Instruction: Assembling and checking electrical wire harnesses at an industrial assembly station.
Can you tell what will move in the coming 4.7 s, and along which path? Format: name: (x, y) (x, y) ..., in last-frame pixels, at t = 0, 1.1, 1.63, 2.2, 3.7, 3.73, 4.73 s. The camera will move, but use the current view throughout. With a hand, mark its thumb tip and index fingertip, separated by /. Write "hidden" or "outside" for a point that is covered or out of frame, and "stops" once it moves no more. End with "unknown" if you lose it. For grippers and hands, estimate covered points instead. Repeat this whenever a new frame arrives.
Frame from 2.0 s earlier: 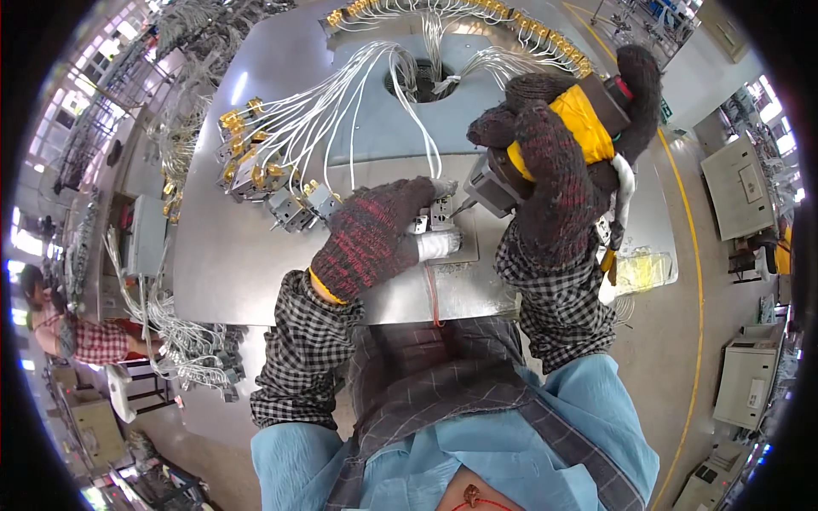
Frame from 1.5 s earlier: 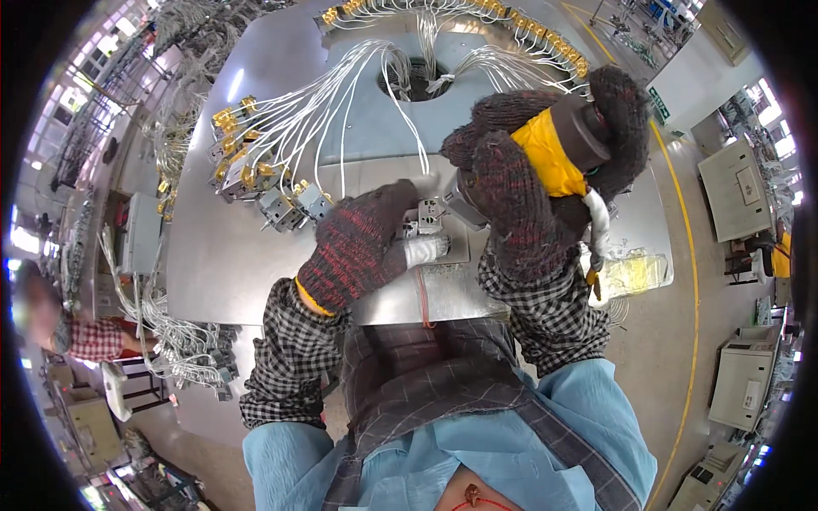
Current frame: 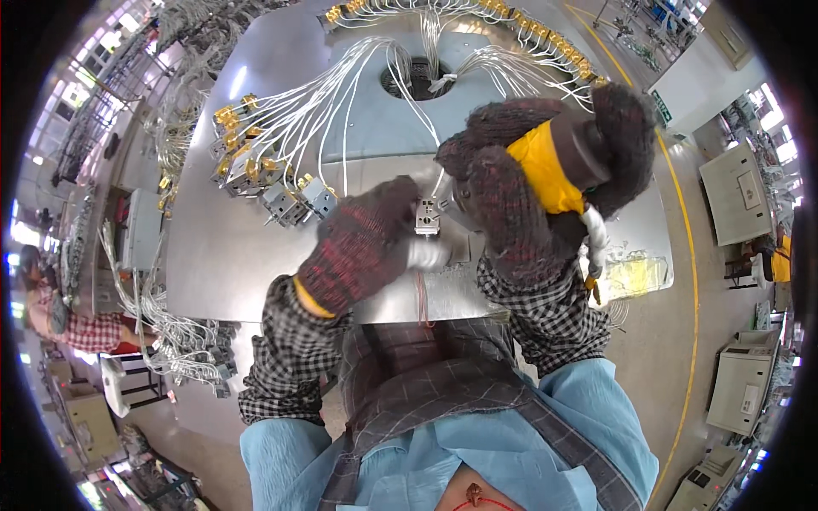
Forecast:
electric screwdriver with yellow tape: (534, 166) (546, 164) (534, 167) (532, 166) (535, 164) (533, 166) (567, 156)
metal thermostat with white lead: (318, 198) (318, 198) (318, 198) (318, 198) (430, 215) (454, 222) (454, 222)
metal thermostat with white lead: (284, 204) (284, 204) (284, 204) (320, 219) hidden hidden (414, 208)
left hand: (432, 259)/(414, 186) (440, 248)/(424, 189) (445, 249)/(424, 191) (306, 203)/(289, 153) (440, 259)/(424, 186) (430, 259)/(419, 182) (426, 233)/(406, 183)
right hand: (472, 148)/(565, 66) (492, 160)/(573, 92) (476, 155)/(563, 80) (446, 159)/(517, 79) (479, 163)/(499, 123) (474, 162)/(495, 120) (598, 168)/(647, 99)

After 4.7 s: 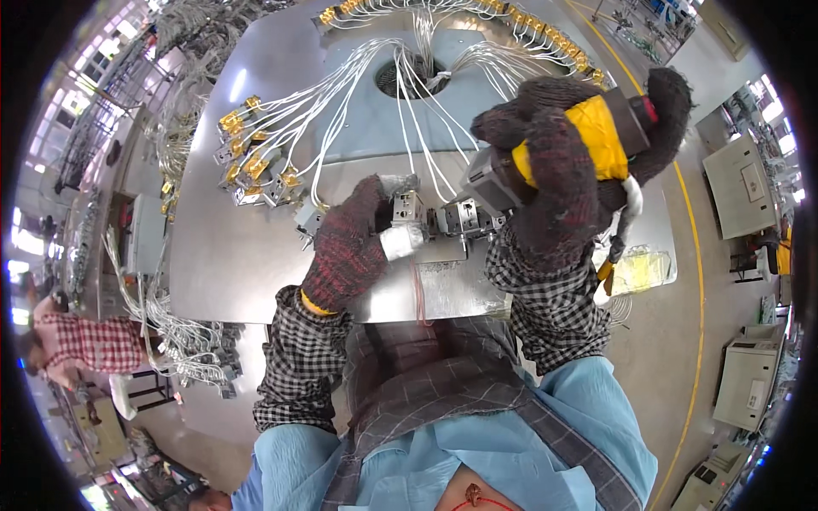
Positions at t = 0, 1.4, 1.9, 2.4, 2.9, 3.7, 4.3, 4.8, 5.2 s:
electric screwdriver with yellow tape: (560, 151) (519, 165) (527, 142) (536, 127) (527, 130) (510, 204) (556, 90) (513, 138) (528, 149)
metal thermostat with white lead: (311, 222) (319, 223) (345, 214) (375, 205) (406, 196) hidden hidden hidden hidden
metal thermostat with white lead: hidden hidden hidden hidden hidden (376, 238) (418, 193) (425, 205) (424, 204)
left hand: (422, 233)/(402, 183) (290, 191)/(279, 159) (400, 211)/(392, 179) (390, 193)/(390, 173) (426, 218)/(413, 158) (390, 271)/(385, 208) (440, 229)/(421, 172) (444, 235)/(418, 185) (435, 233)/(418, 183)
right hand: (591, 163)/(643, 89) (476, 148)/(593, 62) (488, 131)/(510, 90) (515, 112)/(506, 71) (545, 93)/(594, 41) (490, 201)/(485, 137) (531, 69)/(561, 23) (484, 137)/(512, 78) (502, 130)/(609, 51)

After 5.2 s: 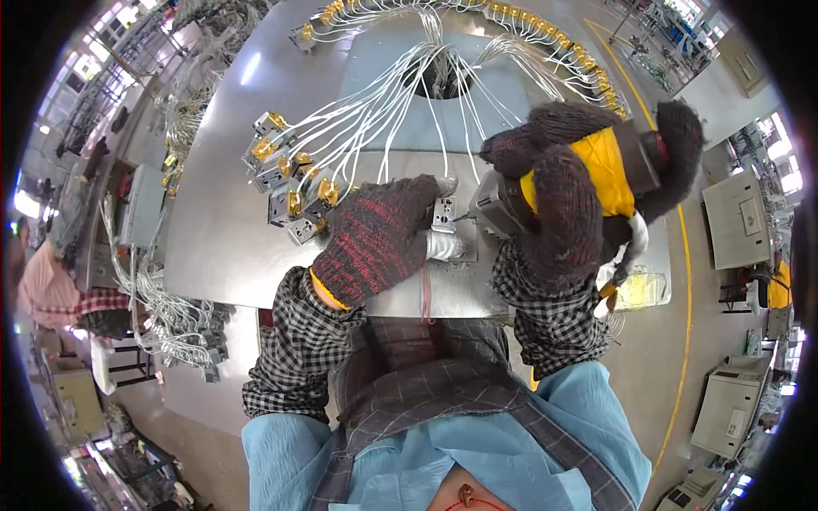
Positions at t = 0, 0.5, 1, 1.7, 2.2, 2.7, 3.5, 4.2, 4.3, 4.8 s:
electric screwdriver with yellow tape: (575, 179) (556, 188) (545, 180) (545, 177) (587, 172) (554, 171) (549, 172) (575, 163) (571, 162) (557, 169)
metal thermostat with white lead: hidden hidden hidden (391, 242) (422, 216) (442, 210) (464, 219) stops
metal thermostat with white lead: hidden hidden hidden hidden hidden hidden (409, 231) (435, 211) (441, 212) (421, 208)
left hand: (452, 243)/(439, 191) (462, 249)/(443, 189) (414, 253)/(410, 203) (411, 274)/(398, 210) (454, 255)/(428, 192) (467, 252)/(443, 193) (421, 252)/(418, 204) (441, 240)/(427, 179) (451, 244)/(438, 185) (409, 226)/(405, 196)
right hand: (560, 159)/(658, 96) (542, 176)/(586, 88) (495, 166)/(548, 101) (554, 135)/(577, 96) (615, 167)/(685, 100) (556, 148)/(621, 92) (495, 151)/(525, 87) (570, 150)/(626, 99) (527, 160)/(575, 100) (540, 150)/(603, 99)

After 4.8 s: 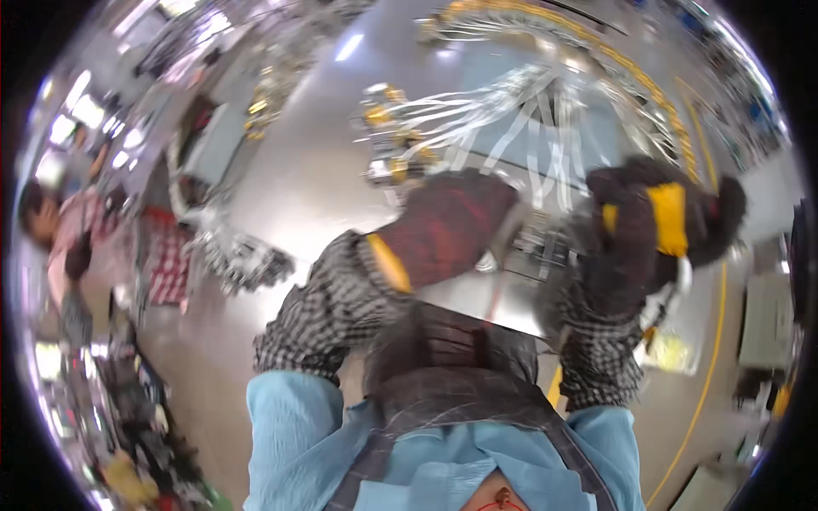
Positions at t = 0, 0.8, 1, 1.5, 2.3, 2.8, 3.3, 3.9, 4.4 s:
electric screwdriver with yellow tape: (643, 220) (653, 218) (645, 218) (662, 208) (646, 207) (647, 205) (688, 209) (668, 211) (654, 202)
metal thermostat with white lead: (520, 221) (493, 207) (498, 239) (525, 219) (537, 224) (537, 224) (562, 236) (558, 232) hidden
metal thermostat with white lead: hidden hidden hidden hidden hidden hidden (546, 233) (534, 215) (535, 224)
left hand: (495, 235)/(499, 206) (517, 244)/(508, 196) (501, 268)/(516, 212) (538, 261)/(525, 200) (376, 189)/(412, 168) (479, 266)/(496, 226) (538, 264)/(534, 213) (534, 260)/(519, 206) (528, 263)/(520, 207)
right hand: (634, 199)/(692, 169) (656, 192)/(688, 161) (641, 191)/(717, 167) (628, 190)/(689, 155) (620, 178)/(719, 158) (614, 175)/(712, 151) (692, 180)/(720, 158) (652, 197)/(698, 181) (644, 188)/(710, 157)

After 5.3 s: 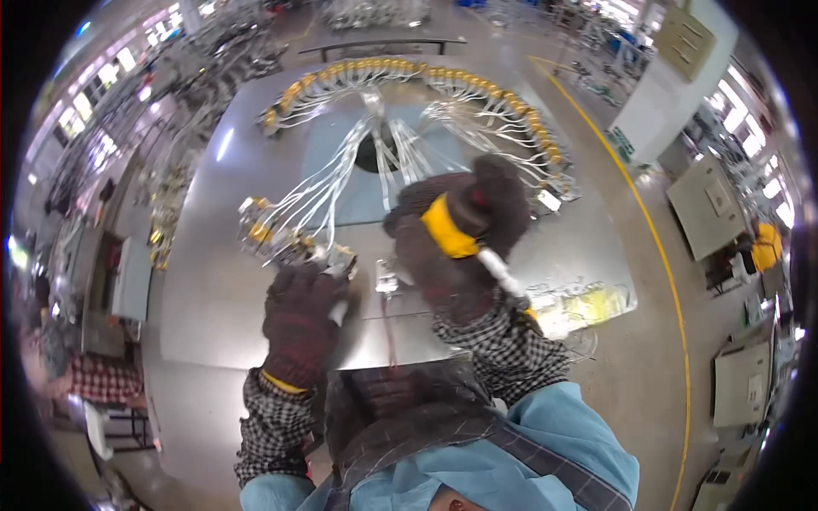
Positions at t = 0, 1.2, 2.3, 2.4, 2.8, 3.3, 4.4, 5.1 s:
electric screwdriver with yellow tape: (445, 227) (495, 209) (483, 205) (524, 205) (357, 312) (513, 245) (448, 215) (449, 213)
metal thermostat with white lead: (337, 262) (383, 272) (391, 279) (421, 265) (444, 265) hidden hidden hidden
metal thermostat with white lead: hidden hidden (361, 280) (389, 274) (417, 275) hidden hidden hidden
metal thermostat with white lead: hidden hidden hidden hidden hidden (370, 296) (422, 284) (422, 284)
left hand: (329, 302)/(332, 280) (409, 300)/(380, 252) (389, 300)/(383, 240) (399, 296)/(397, 239) (340, 317)/(342, 272) (380, 324)/(379, 267) (338, 288)/(340, 226) (325, 287)/(325, 230)
right hand: (407, 223)/(447, 178) (493, 173)/(581, 116) (483, 198)/(496, 139) (490, 209)/(522, 133) (339, 327)/(329, 286) (503, 244)/(502, 192) (415, 204)/(509, 124) (416, 208)/(507, 126)

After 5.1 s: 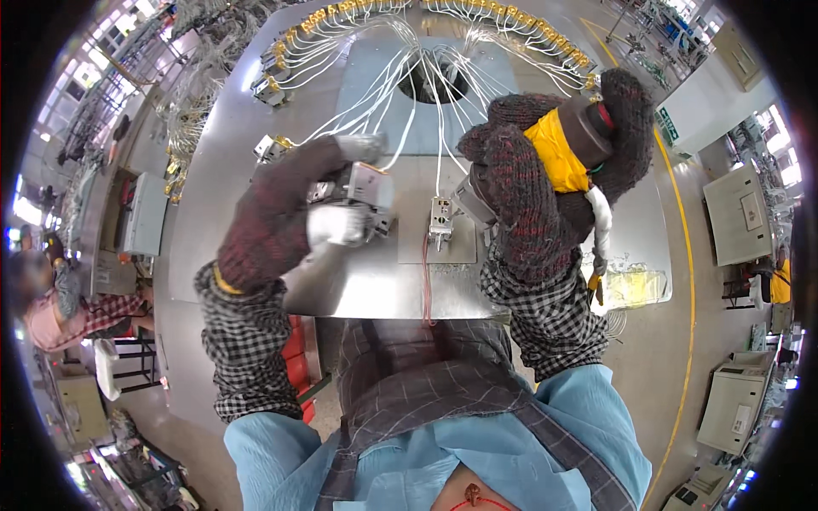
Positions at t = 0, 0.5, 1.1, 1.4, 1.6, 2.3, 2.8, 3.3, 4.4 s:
electric screwdriver with yellow tape: (539, 156) (535, 153) (548, 153) (546, 162) (534, 163) (530, 165) (544, 166) (540, 166) (560, 154)
metal thermostat with white lead: (368, 187) (405, 227) (450, 215) (446, 217) (445, 217) (452, 217) (443, 218) stops
metal thermostat with white lead: (373, 222) hidden hidden hidden hidden hidden hidden hidden (439, 210)
left hand: (363, 224)/(368, 157) (420, 258)/(416, 183) (454, 245)/(433, 189) (452, 242)/(436, 191) (455, 245)/(439, 193) (451, 246)/(437, 192) (452, 251)/(439, 192) (381, 223)/(380, 211) (443, 245)/(439, 181)
right hand: (503, 142)/(614, 74) (522, 129)/(623, 79) (498, 140)/(575, 72) (513, 136)/(605, 83) (515, 139)/(608, 81) (470, 164)/(553, 84) (516, 147)/(566, 92) (481, 162)/(556, 94) (540, 166)/(534, 121)

